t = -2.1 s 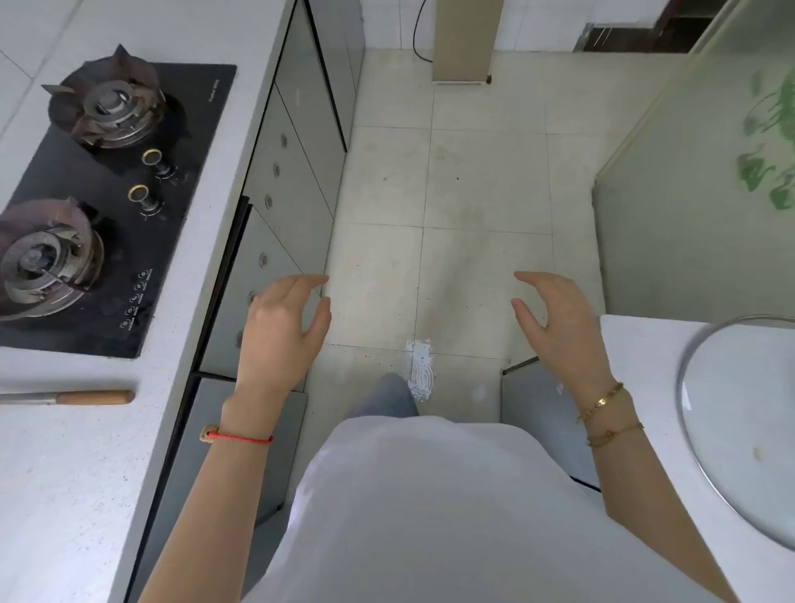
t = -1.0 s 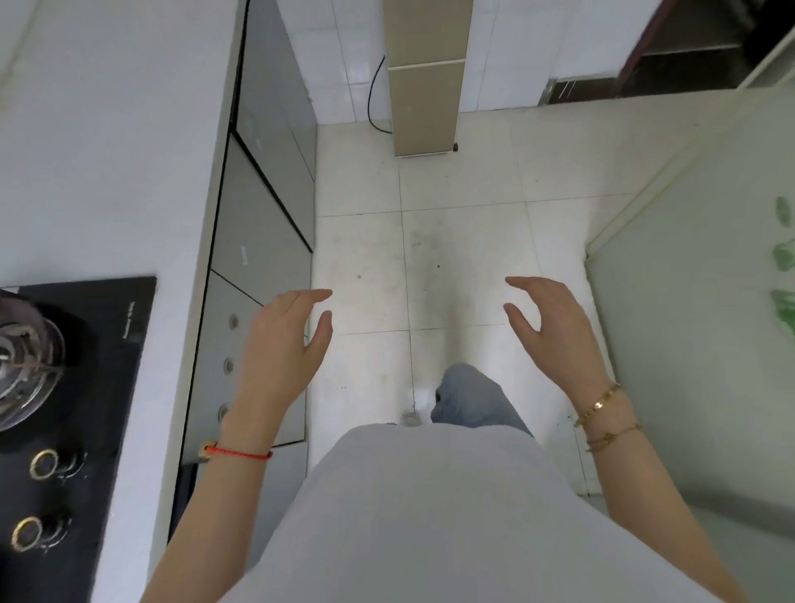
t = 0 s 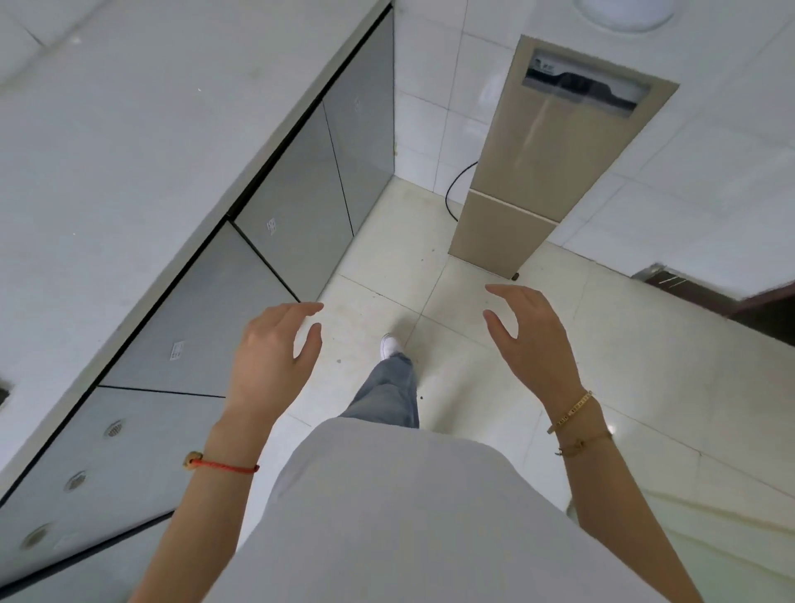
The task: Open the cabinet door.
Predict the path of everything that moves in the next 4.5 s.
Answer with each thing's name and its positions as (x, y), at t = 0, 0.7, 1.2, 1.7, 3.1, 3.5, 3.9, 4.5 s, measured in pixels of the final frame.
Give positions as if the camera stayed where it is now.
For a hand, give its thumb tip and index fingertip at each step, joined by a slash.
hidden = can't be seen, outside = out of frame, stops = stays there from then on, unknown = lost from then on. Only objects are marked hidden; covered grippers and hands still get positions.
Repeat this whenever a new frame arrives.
grey cabinet door with black trim: (205, 329) (205, 329) (205, 329) (205, 329) (205, 329) (205, 329) (226, 310) (242, 317)
left hand: (311, 329)/(316, 312) (289, 145)/(286, 135) (334, 144)/(323, 136) (353, 185)/(337, 180) (287, 286)/(277, 283) (253, 263)/(243, 258) (218, 235)/(215, 232) (237, 246)/(233, 244)
right hand: (489, 313)/(490, 289) (424, 104)/(417, 92) (401, 56)/(384, 50) (384, 89)/(364, 87) (310, 225)/(297, 221) (285, 225)/(272, 219) (266, 229)/(251, 221) (271, 244)/(253, 229)

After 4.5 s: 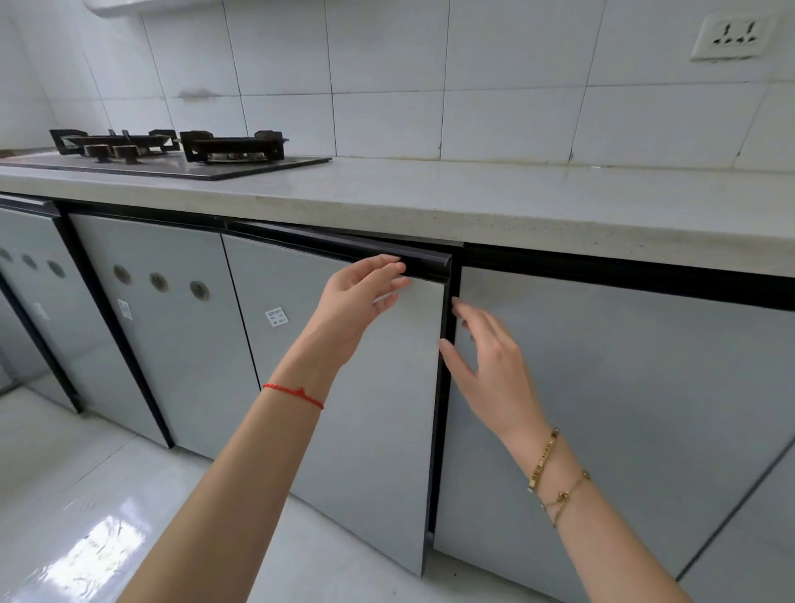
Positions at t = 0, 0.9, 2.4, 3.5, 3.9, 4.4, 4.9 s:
grey cabinet door with black trim: (342, 392) (275, 472) (180, 433) (241, 462) stops
grey cabinet door with black trim: (602, 423) (602, 423) hidden (607, 432) (619, 459) (643, 508) outside
left hand: (400, 266)/(403, 262) (188, 354)/(182, 310) outside (474, 316)/(460, 285) (456, 343)/(455, 313) (490, 481)/(505, 440) outside
right hand: (443, 339)/(455, 302) (222, 473)/(227, 397) outside (482, 294)/(496, 248) (481, 318)/(496, 267) (548, 435)/(572, 363) outside

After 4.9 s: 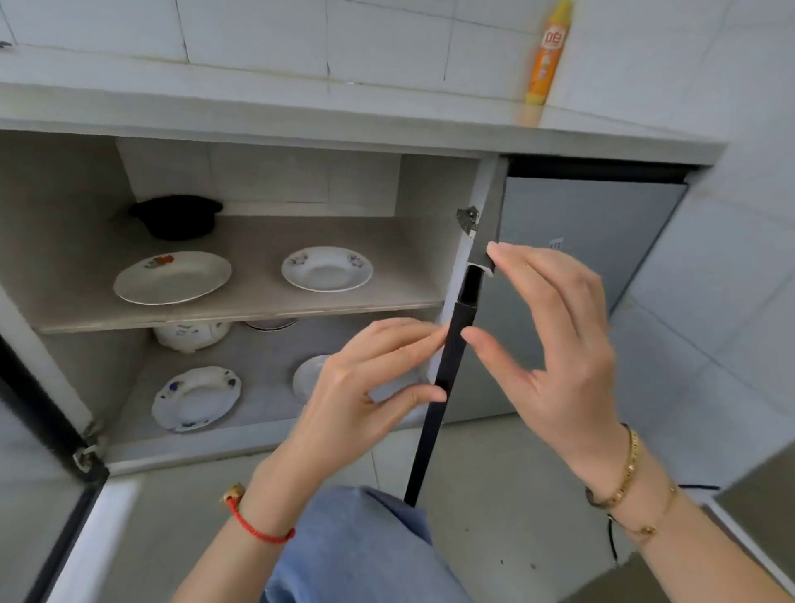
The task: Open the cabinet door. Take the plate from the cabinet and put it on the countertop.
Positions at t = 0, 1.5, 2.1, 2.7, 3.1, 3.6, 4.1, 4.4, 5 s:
grey cabinet door with black trim: (450, 367) (544, 370) (519, 349) stops
white deep plate with pink floral sprays: (327, 269) (327, 269) (327, 269) (327, 269) (327, 266) (328, 275) (307, 280) (286, 216) outside
left hand: (447, 386)/(444, 320) (601, 354)/(612, 299) (307, 279)/(308, 246) (282, 262)/(270, 247) (290, 270)/(277, 268) (285, 283)/(285, 287) (248, 298)/(246, 296) (189, 251)/(184, 245) outside
right hand: (469, 313)/(501, 251) (700, 309)/(733, 254) (428, 279)/(433, 249) (371, 267)/(376, 256) (364, 266)/(370, 264) (367, 276)/(365, 277) (361, 287)/(355, 276) (371, 234)/(363, 221) outside

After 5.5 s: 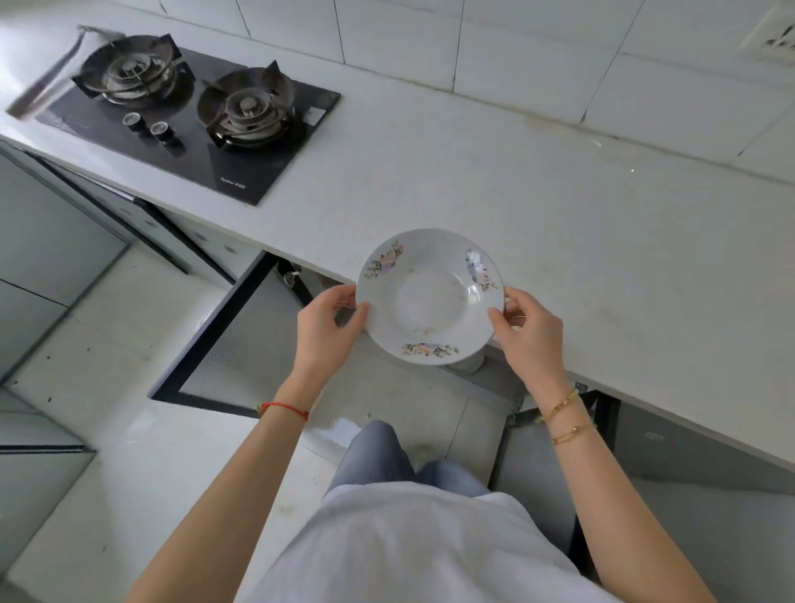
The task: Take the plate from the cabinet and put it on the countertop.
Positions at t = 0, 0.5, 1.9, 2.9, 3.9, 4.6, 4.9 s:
white deep plate with pink floral sprays: (430, 296) (412, 192) (417, 114) stops
left hand: (362, 304)/(363, 291) (356, 191)/(359, 183) (377, 105)/(375, 98) (319, 156)/(324, 138) (250, 394)/(255, 368) (262, 359)/(267, 340) (313, 335)/(316, 321)
right hand: (491, 309)/(490, 294) (461, 203)/(462, 194) (449, 115)/(457, 114) (446, 186)/(459, 164) (432, 415)/(444, 386) (395, 386)/(404, 366) (408, 359)/(414, 345)

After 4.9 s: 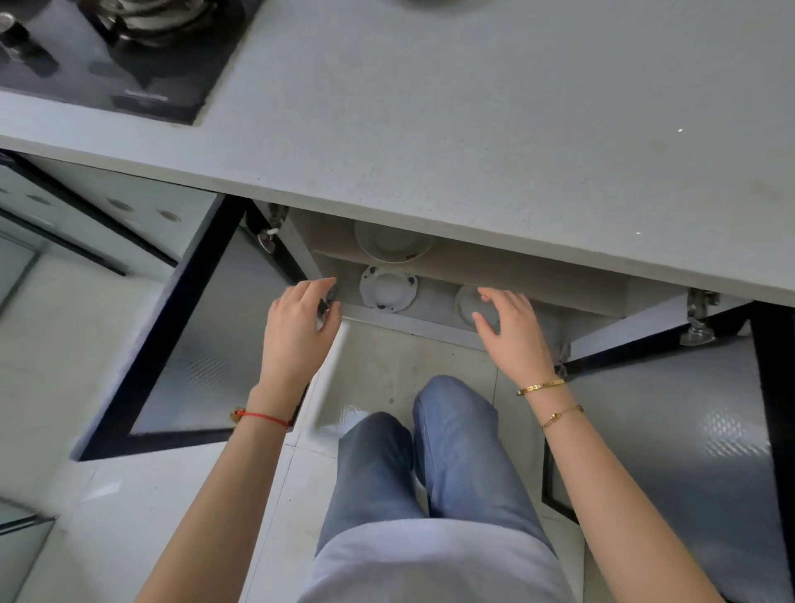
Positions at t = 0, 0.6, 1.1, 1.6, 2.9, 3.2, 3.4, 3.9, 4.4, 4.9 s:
cream deep plate with orange flowers: (395, 241) (395, 241) (394, 236) (391, 237) (376, 393) (471, 360) (550, 257) outside outside outside
left hand: (333, 304)/(332, 283) (355, 257)/(350, 243) (364, 238)/(357, 235) (361, 242)/(357, 235) (301, 432)/(286, 401) (351, 398)/(342, 347) (419, 299)/(415, 250) (525, 47)/(518, 22) outside outside
right hand: (479, 314)/(481, 293) (437, 258)/(443, 246) (426, 239)/(435, 233) (426, 241)/(428, 241) (471, 400)/(467, 384) (580, 386)/(577, 362) (648, 306)/(648, 289) (702, 50)/(712, 57) outside outside

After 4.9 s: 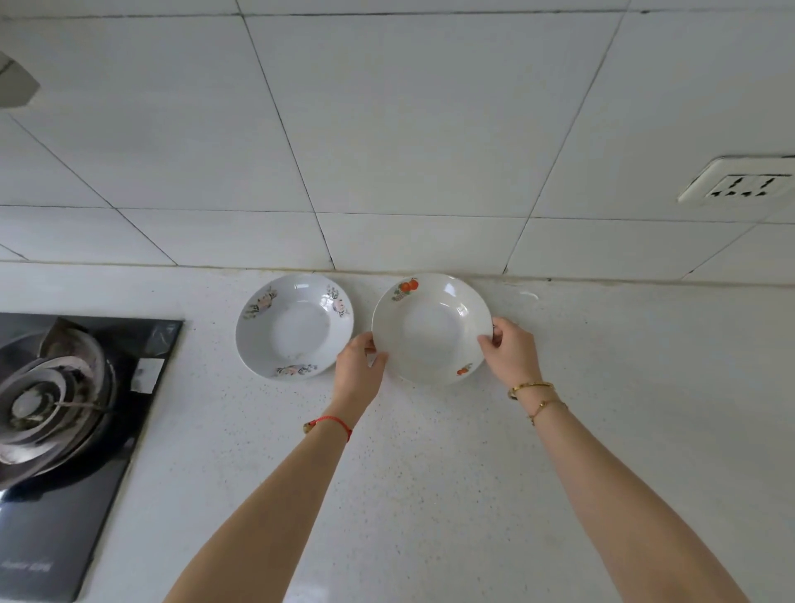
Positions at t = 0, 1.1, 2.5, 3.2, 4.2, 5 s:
left hand: (383, 354)/(382, 341) (338, 525)/(333, 483) outside outside (316, 539)/(311, 528) (324, 537)/(320, 527)
right hand: (485, 339)/(485, 343) (538, 491)/(540, 446) outside outside (372, 516)/(378, 505) (373, 521)/(375, 513)

